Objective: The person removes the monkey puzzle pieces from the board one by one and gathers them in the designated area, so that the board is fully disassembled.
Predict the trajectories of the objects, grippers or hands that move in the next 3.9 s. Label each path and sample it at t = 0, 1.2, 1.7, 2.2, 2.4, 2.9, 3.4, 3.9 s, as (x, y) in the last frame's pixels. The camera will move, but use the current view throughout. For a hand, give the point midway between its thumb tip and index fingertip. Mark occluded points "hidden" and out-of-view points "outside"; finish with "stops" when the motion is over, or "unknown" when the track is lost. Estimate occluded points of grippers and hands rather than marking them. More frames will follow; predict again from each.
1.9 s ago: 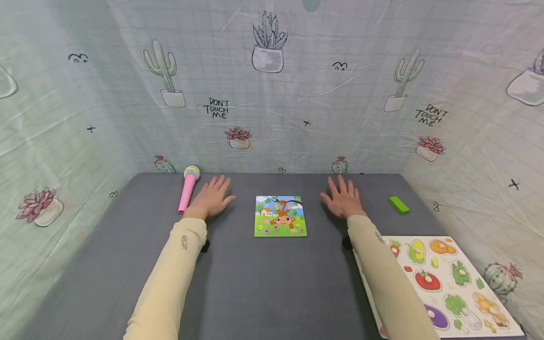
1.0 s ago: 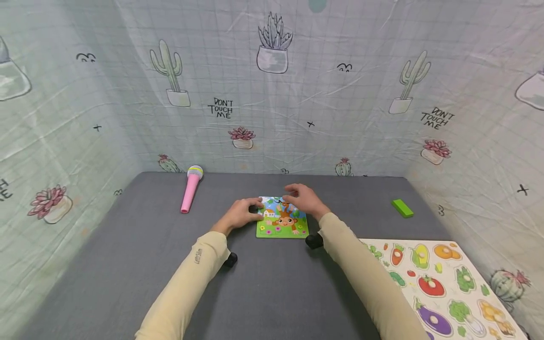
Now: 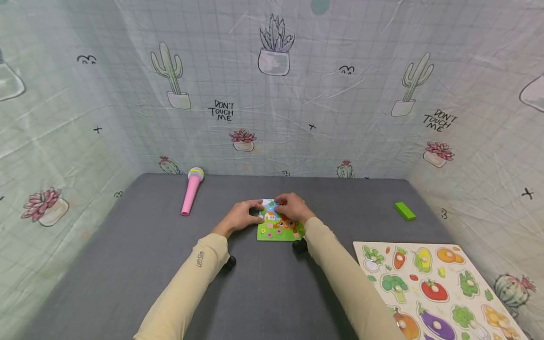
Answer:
jigsaw corner piece with sky and leaves: (270, 207) (276, 202) (313, 195) (315, 196) (316, 195) (316, 195) (314, 195) hidden
right hand: (272, 205) (278, 201) (314, 194) (316, 195) (318, 196) (319, 199) (316, 198) (291, 199)

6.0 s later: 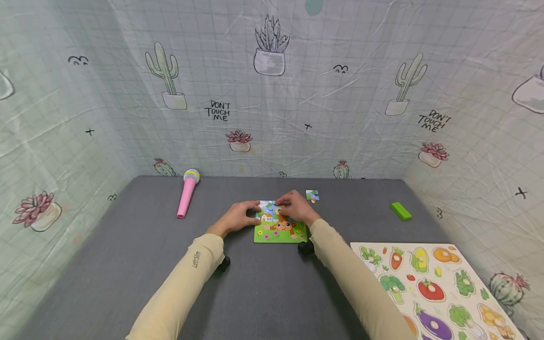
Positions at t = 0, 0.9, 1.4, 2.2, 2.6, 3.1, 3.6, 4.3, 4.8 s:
jigsaw edge piece with monkey legs: (279, 208) (282, 207) (302, 197) (327, 197) stops
right hand: (275, 210) (279, 207) (303, 195) (330, 195) (330, 196) (333, 199) (332, 198) (297, 203) (291, 209)

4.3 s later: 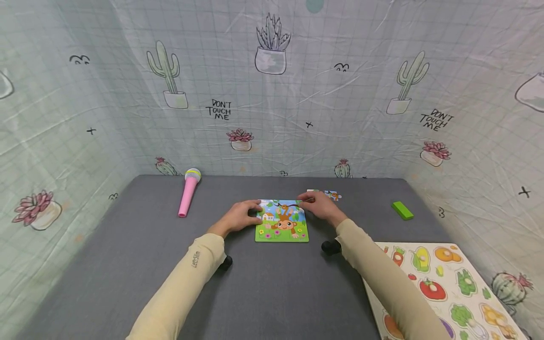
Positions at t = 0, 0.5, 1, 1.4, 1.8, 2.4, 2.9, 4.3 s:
jigsaw corner piece with tree branch: (294, 208) (294, 208) (294, 208) (294, 208) (294, 208) (295, 207) (295, 206) (334, 192)
right hand: (298, 202) (292, 208) (288, 212) (287, 213) (287, 213) (287, 213) (289, 210) (332, 192)

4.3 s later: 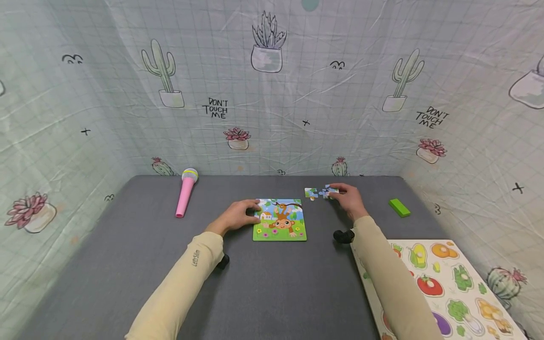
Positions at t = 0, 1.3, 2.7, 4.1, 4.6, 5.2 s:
jigsaw corner piece with tree branch: (332, 190) (346, 195) stops
right hand: (330, 191) (347, 198) (313, 191) (266, 217) stops

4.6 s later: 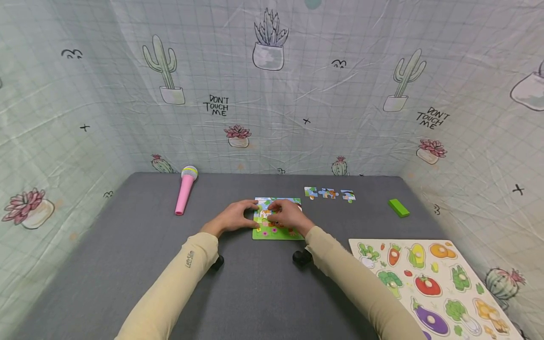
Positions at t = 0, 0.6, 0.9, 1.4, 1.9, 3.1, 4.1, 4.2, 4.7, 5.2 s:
jigsaw edge piece with white house: (264, 216) (265, 216) (267, 215) (268, 215) (282, 209) (312, 203) stops
right hand: (265, 215) (263, 216) (267, 215) (267, 216) (281, 208) (313, 202) (313, 206) (313, 206) (307, 203) (280, 212)

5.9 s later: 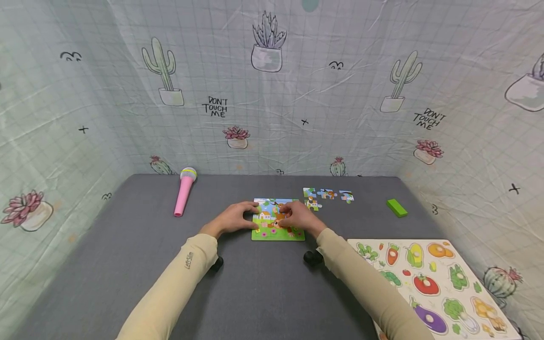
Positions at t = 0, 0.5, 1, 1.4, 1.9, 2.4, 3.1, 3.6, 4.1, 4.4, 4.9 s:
jigsaw center piece with monkey face: (277, 218) (278, 218) (278, 217) (279, 216) (278, 216) (286, 214) (328, 205) stops
right hand: (277, 219) (277, 218) (277, 217) (274, 220) (274, 218) (284, 209) (327, 201) (328, 204) (328, 205) stops

